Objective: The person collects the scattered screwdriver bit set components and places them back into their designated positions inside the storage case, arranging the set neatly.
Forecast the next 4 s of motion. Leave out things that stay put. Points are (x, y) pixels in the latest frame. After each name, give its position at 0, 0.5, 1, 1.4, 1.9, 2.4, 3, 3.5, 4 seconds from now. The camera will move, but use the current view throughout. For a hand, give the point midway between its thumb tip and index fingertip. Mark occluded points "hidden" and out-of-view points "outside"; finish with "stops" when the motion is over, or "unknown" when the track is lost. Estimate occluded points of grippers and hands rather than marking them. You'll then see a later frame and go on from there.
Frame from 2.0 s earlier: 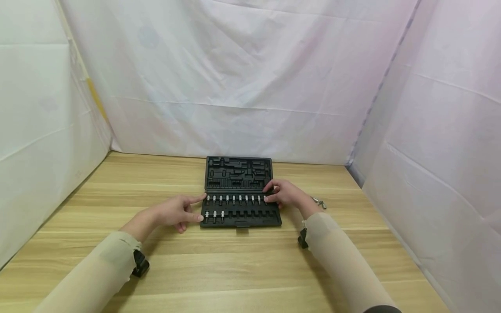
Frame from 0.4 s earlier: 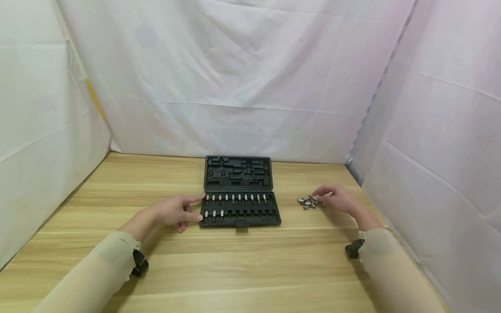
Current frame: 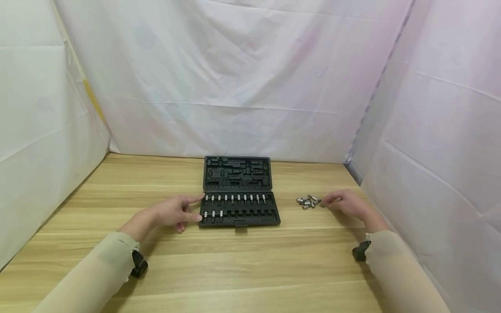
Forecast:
silver socket screwdriver bit: (322, 204) (325, 206) (325, 206) (316, 196) (299, 188) (284, 189) (273, 192) (270, 196) (269, 198)
right hand: (327, 206) (328, 210) (327, 209) (317, 198) (300, 189) (284, 190) (274, 192) (270, 195) (269, 197)

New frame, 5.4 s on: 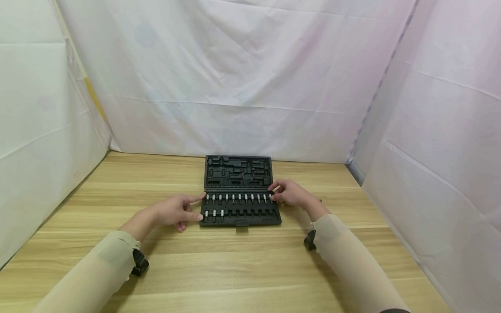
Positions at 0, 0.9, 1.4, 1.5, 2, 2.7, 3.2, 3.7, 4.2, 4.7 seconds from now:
silver socket screwdriver bit: (317, 202) (317, 202) (317, 202) (317, 202) (318, 202) (320, 203) (308, 192) (289, 185) (263, 190) (251, 193)
right hand: (271, 195) (282, 189) (309, 190) (313, 194) (320, 205) (323, 205) (309, 193) (289, 186) (263, 190) (250, 194)

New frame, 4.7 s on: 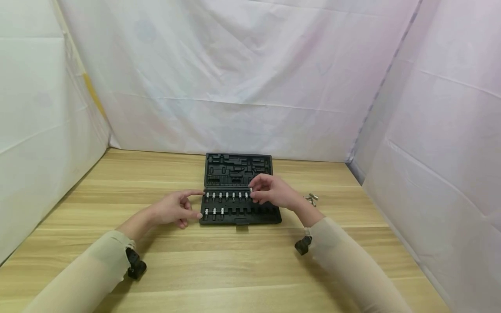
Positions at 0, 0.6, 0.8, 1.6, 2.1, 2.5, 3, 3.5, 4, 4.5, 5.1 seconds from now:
silver socket screwdriver bit: (251, 191) (238, 199) (233, 205) (230, 212) stops
right hand: (251, 192) (237, 199) (232, 205) (230, 211) (228, 208) (227, 208) (227, 208) (228, 208) (230, 206) (265, 193) (318, 189)

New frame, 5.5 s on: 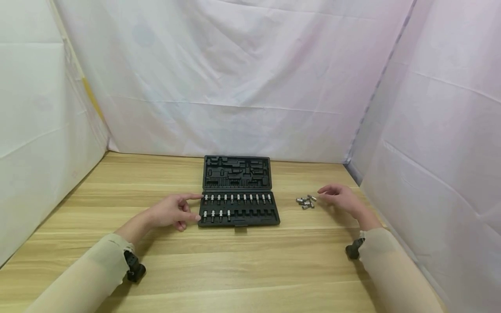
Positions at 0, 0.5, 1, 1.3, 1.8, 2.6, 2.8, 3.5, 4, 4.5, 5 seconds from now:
silver socket screwdriver bit: (312, 197) (312, 197) (315, 194) (311, 189) (288, 189) (264, 194) (256, 196) (243, 200) (239, 206) (236, 212) (236, 215)
right hand: (321, 196) (316, 199) (319, 198) (315, 191) (292, 190) (264, 194) (256, 195) (242, 200) (239, 206) (235, 212) (234, 211)

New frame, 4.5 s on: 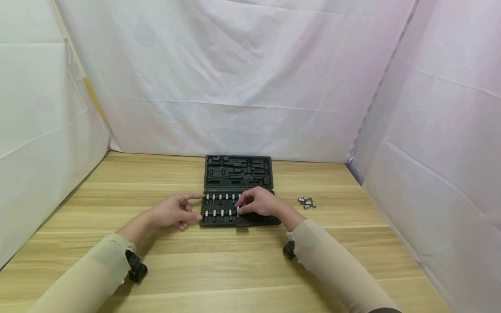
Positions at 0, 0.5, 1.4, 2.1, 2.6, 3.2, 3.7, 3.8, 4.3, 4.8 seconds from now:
right hand: (237, 211) (235, 210) (234, 210) (239, 205) (271, 192) (311, 201) (316, 205) (317, 205) stops

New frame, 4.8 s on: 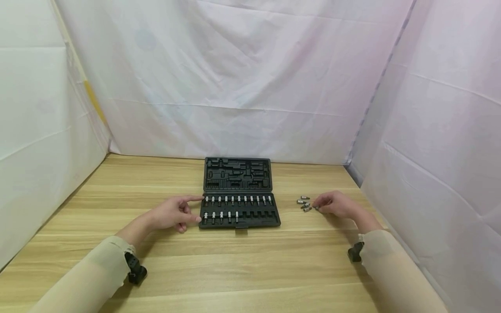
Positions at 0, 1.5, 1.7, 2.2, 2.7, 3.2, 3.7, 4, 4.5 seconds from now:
silver socket screwdriver bit: (316, 209) (284, 195) (280, 195) (266, 198) (250, 205) (246, 208) (245, 213) stops
right hand: (318, 211) (285, 194) (280, 194) (265, 198) (249, 207) (245, 211) stops

